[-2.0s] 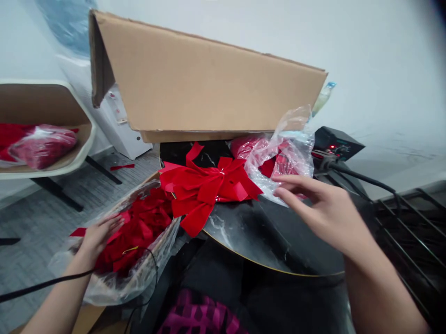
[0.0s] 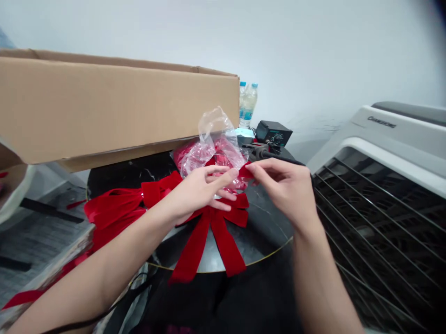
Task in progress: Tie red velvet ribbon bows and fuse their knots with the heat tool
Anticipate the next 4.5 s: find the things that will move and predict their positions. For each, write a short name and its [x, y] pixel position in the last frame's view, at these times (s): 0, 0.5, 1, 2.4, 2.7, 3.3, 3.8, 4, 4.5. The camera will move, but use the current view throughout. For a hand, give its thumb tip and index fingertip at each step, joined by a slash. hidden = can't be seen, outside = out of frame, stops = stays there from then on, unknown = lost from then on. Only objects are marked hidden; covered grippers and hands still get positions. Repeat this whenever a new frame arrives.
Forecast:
red velvet bow: [211, 210] [211, 210] [211, 210] [211, 210] [216, 209] [210, 216] [220, 213] [227, 221] [238, 210]
short red velvet strip: [245, 173] [250, 194] [250, 198] [241, 199] [240, 200] [223, 257] [273, 256] [288, 241] [306, 231]
left hand: [242, 176]/[238, 174] [240, 186]/[234, 187] [243, 206]/[243, 194] [237, 198]/[245, 192] [226, 197]/[232, 193] [216, 215]/[213, 206] [235, 225]/[235, 210] [234, 236]/[242, 228] [244, 204]/[251, 211]
right hand: [250, 168]/[245, 170] [259, 196]/[259, 192] [257, 204]/[260, 203] [242, 200]/[238, 199] [246, 204]/[244, 208] [231, 257]/[222, 261] [273, 256]/[269, 262] [287, 240]/[283, 244] [300, 230]/[298, 229]

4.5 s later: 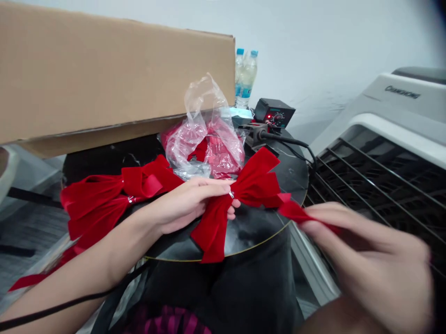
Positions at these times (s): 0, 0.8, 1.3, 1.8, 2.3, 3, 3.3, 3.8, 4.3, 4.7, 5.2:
red velvet bow: [231, 196] [237, 200] [238, 198] [237, 197] [237, 198] [242, 200] [238, 199] [236, 197] [226, 204] [225, 197] [230, 206]
short red velvet strip: [305, 216] [237, 199] [238, 198] [237, 197] [237, 197] [242, 202] [238, 201] [234, 195] [229, 193] [225, 192] [235, 215]
left hand: [235, 189]/[243, 196] [241, 204]/[229, 200] [236, 190]/[228, 193] [235, 196]/[231, 190] [238, 198]/[231, 188] [239, 212]/[239, 198] [240, 212]/[232, 197] [231, 182]/[234, 208] [230, 214]/[233, 204] [233, 198]/[226, 202] [233, 208]/[223, 212]
right hand: [298, 216]/[296, 215] [237, 204]/[236, 202] [239, 204]/[239, 203] [240, 206]/[240, 209] [240, 206]/[243, 210] [245, 207]/[248, 207] [242, 207]/[245, 206] [254, 216]/[244, 221] [248, 238]/[232, 228] unknown

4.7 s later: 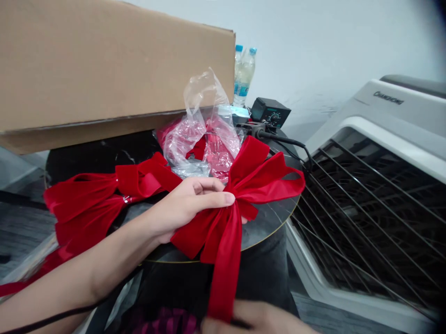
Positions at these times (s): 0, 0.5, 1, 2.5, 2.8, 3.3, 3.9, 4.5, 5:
red velvet bow: [231, 197] [236, 206] [235, 206] [232, 213] [230, 218] [232, 223] [230, 211] [230, 198] [231, 198]
short red velvet strip: [231, 192] [241, 214] [239, 214] [234, 213] [232, 217] [234, 217] [230, 208] [233, 197] [233, 197]
left hand: [239, 198]/[231, 202] [240, 208]/[229, 212] [238, 205]/[229, 212] [238, 224]/[237, 219] [238, 222]/[231, 187] [241, 230]/[242, 189] [237, 224]/[238, 217] [232, 204]/[230, 193] [235, 207]/[231, 196]

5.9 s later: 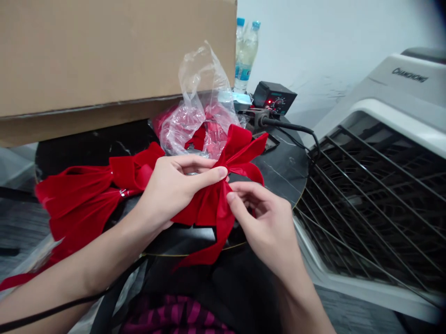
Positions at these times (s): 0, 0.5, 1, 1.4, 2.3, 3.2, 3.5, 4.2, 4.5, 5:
red velvet bow: [223, 176] [222, 176] [220, 172] [220, 169] [227, 169] [229, 181] [231, 185] [235, 179] [232, 178] [230, 176]
short red velvet strip: [223, 169] [222, 168] [221, 165] [221, 165] [229, 167] [230, 177] [233, 181] [235, 179] [232, 178] [230, 176]
black corded heat tool: [275, 122] [275, 122] [275, 122] [275, 122] [275, 122] [275, 122] [275, 122] [275, 122] [276, 123] [346, 135]
left hand: [231, 175]/[221, 167] [231, 176]/[222, 168] [229, 170]/[220, 165] [232, 166]/[221, 159] [230, 168]/[229, 154] [236, 179]/[224, 164] [240, 188]/[229, 178] [235, 180]/[239, 175] [234, 178]/[238, 173] [232, 176]/[235, 174]
right hand: [227, 193]/[223, 189] [238, 204]/[237, 202] [225, 202]/[220, 207] [224, 308]/[225, 313] [297, 276]/[295, 295] [294, 202]/[292, 210] [242, 187]/[235, 184] [275, 129]/[279, 135] [264, 121]/[272, 117] [339, 132]/[352, 135]

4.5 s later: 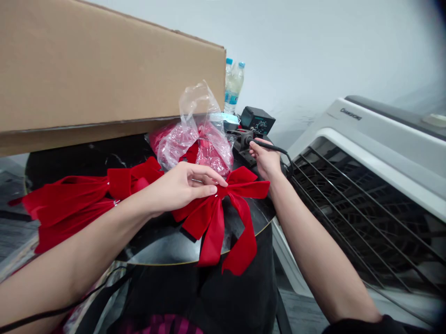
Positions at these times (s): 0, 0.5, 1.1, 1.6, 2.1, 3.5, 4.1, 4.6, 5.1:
red velvet bow: [222, 191] [220, 189] [211, 189] stops
short red velvet strip: [222, 191] [220, 189] [211, 188] [210, 189] stops
black corded heat tool: [259, 144] [307, 159] [268, 193] [260, 196] [259, 196] [258, 199] [248, 198] [246, 198] [279, 191]
left hand: [223, 191]/[226, 187] [221, 189]/[224, 187] [209, 189]/[215, 186] stops
right hand: [249, 142]/[256, 139] [304, 156]/[312, 158] [267, 187]/[273, 192] [256, 192]/[262, 195] [254, 193]/[262, 196] [252, 196]/[258, 197] [238, 196]/[247, 198] [234, 195]/[244, 196] [288, 183]/[289, 186]

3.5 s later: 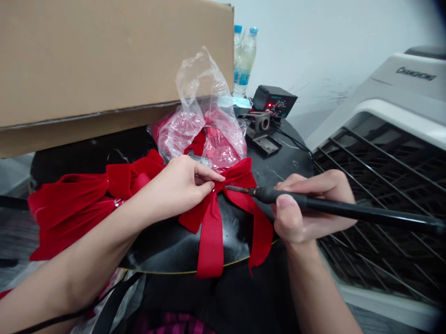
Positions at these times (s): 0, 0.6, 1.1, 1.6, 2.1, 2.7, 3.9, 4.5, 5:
red velvet bow: [219, 186] [217, 187] [217, 187] [217, 186] [222, 184] [224, 186] [198, 214] [187, 232] [192, 250]
short red velvet strip: [219, 186] [217, 187] [217, 187] [217, 186] [222, 184] [224, 186] [196, 221] [189, 230] [192, 250]
black corded heat tool: [290, 199] [277, 198] [274, 198] [330, 186] [322, 127] [278, 122] [275, 125] stops
left hand: [216, 186]/[225, 182] [216, 186]/[227, 183] [214, 185]/[227, 182] [215, 185]/[227, 181] [221, 184]/[228, 175] [225, 188]/[233, 178] [200, 223]/[211, 187] [183, 232]/[194, 184] [191, 249]/[196, 222]
right hand: [275, 192]/[285, 194] [256, 192]/[270, 196] [250, 192]/[266, 193] [335, 172]/[337, 178] [313, 122]/[324, 129] [265, 125]/[271, 122] [258, 255]/[242, 236] [227, 263]/[220, 272] [226, 257]/[223, 271]

